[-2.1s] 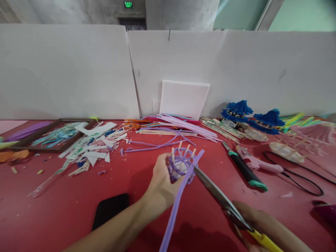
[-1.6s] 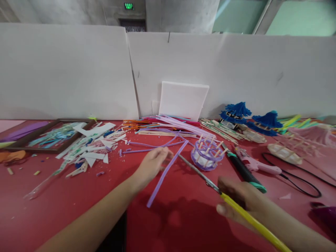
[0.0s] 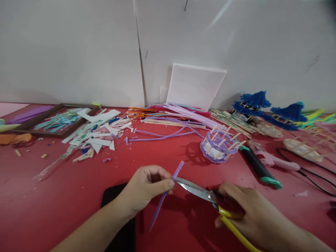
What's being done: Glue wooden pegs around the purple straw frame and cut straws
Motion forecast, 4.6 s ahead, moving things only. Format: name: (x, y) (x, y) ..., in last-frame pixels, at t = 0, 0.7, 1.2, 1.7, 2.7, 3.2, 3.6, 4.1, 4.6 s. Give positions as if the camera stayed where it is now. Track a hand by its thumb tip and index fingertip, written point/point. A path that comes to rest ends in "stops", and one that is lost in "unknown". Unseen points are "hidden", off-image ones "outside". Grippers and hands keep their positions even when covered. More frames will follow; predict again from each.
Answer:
scissors with yellow and red handles: (215, 200) (217, 203) (216, 201) (204, 177) stops
purple straw bunch: (165, 194) (169, 204) (169, 201) (166, 204) (169, 207) (176, 208) (181, 212) (182, 215) (168, 202)
left hand: (178, 182)/(172, 184) (178, 191)/(186, 183) (178, 189)/(184, 178) (174, 177)/(169, 156) (185, 199)/(185, 180) (186, 197)/(185, 191) (187, 196)/(192, 204) (187, 209)/(175, 196) (183, 186)/(178, 186)
right hand: (212, 220)/(225, 208) (216, 225)/(226, 211) (213, 219)/(227, 209) (214, 187)/(215, 184) (188, 183)/(184, 190) (188, 179)/(188, 182) (185, 186)/(186, 187) (182, 190)/(180, 187) (185, 181)/(184, 182)

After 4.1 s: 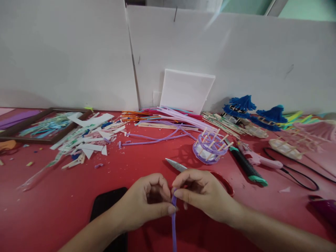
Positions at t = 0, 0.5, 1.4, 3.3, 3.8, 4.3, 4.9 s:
scissors with yellow and red handles: (196, 178) (196, 178) (196, 178) (197, 178) (206, 188) (221, 202) (220, 205)
purple straw bunch: (174, 218) (160, 207) (160, 173) (166, 174) (166, 173) (169, 179) (171, 183)
left hand: (179, 212)/(167, 200) (174, 189)/(170, 190) (170, 186)/(166, 188) (169, 184)/(171, 174) (168, 185)/(171, 169) (172, 191)/(174, 174) (173, 195)/(175, 178)
right hand: (173, 194)/(172, 190) (177, 185)/(177, 185) (175, 199)/(169, 206) (219, 191)/(202, 175) unknown

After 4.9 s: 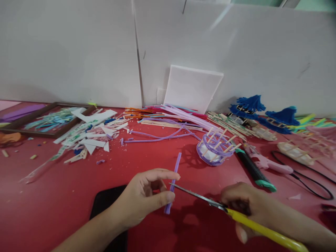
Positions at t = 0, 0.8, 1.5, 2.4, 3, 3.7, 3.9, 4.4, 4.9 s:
scissors with yellow and red handles: (225, 209) (216, 189) (197, 177) stops
purple straw bunch: (174, 183) (163, 181) (174, 206) (170, 195) (169, 206) (169, 194) (169, 191) (169, 183) (174, 191)
short purple straw piece: hidden (161, 151) (184, 173) (175, 185) (179, 184) (187, 178) (185, 181) (181, 184) (183, 183)
left hand: (176, 196)/(178, 178) (167, 177)/(166, 161) (174, 204)/(188, 193) (175, 187)/(170, 170) (170, 196)/(176, 194) (170, 207)/(170, 200) (164, 201)/(170, 204) (175, 180)/(173, 187) (179, 195)/(175, 181)
right hand: (227, 239)/(239, 222) (209, 207)/(226, 206) (179, 176)/(179, 177) (169, 187)/(173, 178) (178, 179)/(176, 176) (185, 174)/(182, 168) (184, 177)/(182, 168) (182, 181)/(183, 171) (181, 186)/(181, 174)

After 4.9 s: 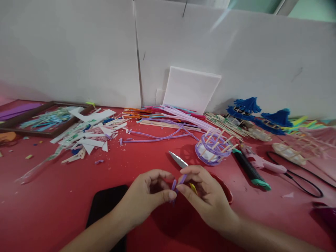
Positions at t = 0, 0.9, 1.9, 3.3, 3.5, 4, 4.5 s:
purple straw bunch: (173, 190) (168, 181) (171, 181) (166, 179) (166, 179) (172, 183) (170, 189)
left hand: (178, 194)/(174, 181) (178, 189)/(165, 181) (177, 190)/(170, 187) (177, 188)/(165, 182) (177, 187)/(165, 180) (178, 197)/(173, 188) (177, 198)/(172, 193)
right hand: (180, 185)/(180, 173) (173, 200)/(175, 188) (168, 202)/(175, 208) (174, 197)/(172, 202) (173, 195)/(169, 204) (177, 193)/(177, 207) (173, 200)/(172, 218)

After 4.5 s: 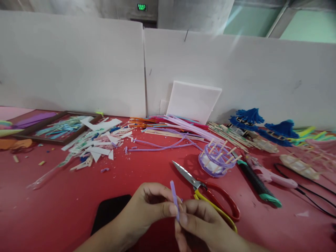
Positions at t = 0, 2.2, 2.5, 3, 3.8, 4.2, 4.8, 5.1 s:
scissors with yellow and red handles: (199, 186) (233, 219) (233, 221) (230, 219) (226, 216) (218, 211) (208, 189) (203, 186)
purple straw bunch: (175, 200) (173, 199) (176, 207) (177, 208) (177, 207) (172, 199) (169, 194) (172, 200)
left hand: (182, 209)/(177, 204) (178, 199)/(179, 182) (181, 206)/(184, 190) (183, 208)/(186, 192) (183, 207)/(186, 192) (179, 199)/(179, 181) (173, 189)/(168, 172) (175, 197)/(170, 178)
right hand: (179, 212)/(177, 231) (236, 233)/(228, 219) (239, 240)/(229, 221) unknown

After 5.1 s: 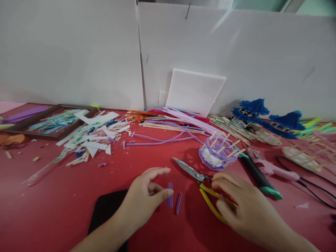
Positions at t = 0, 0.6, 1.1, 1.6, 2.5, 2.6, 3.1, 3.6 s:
purple straw bunch: (171, 195) (166, 189) (166, 189) (166, 189) (166, 189) (166, 189) hidden hidden
long purple straw: (159, 143) (159, 143) (159, 143) (160, 141) (156, 172) (148, 193) (154, 219) (148, 217)
left hand: (173, 192)/(169, 172) (129, 146)/(137, 143) (142, 137)/(144, 134) (181, 134)/(179, 129) (175, 155)/(184, 143) (172, 173)/(184, 158) (177, 181)/(173, 190) (162, 166)/(162, 175)
right hand: (221, 196)/(213, 193) (215, 185)/(209, 188) (214, 185)/(207, 189) (215, 180)/(208, 184) (217, 180)/(209, 181) (215, 182)/(207, 180) (186, 189)/(179, 191) (178, 182)/(171, 187)

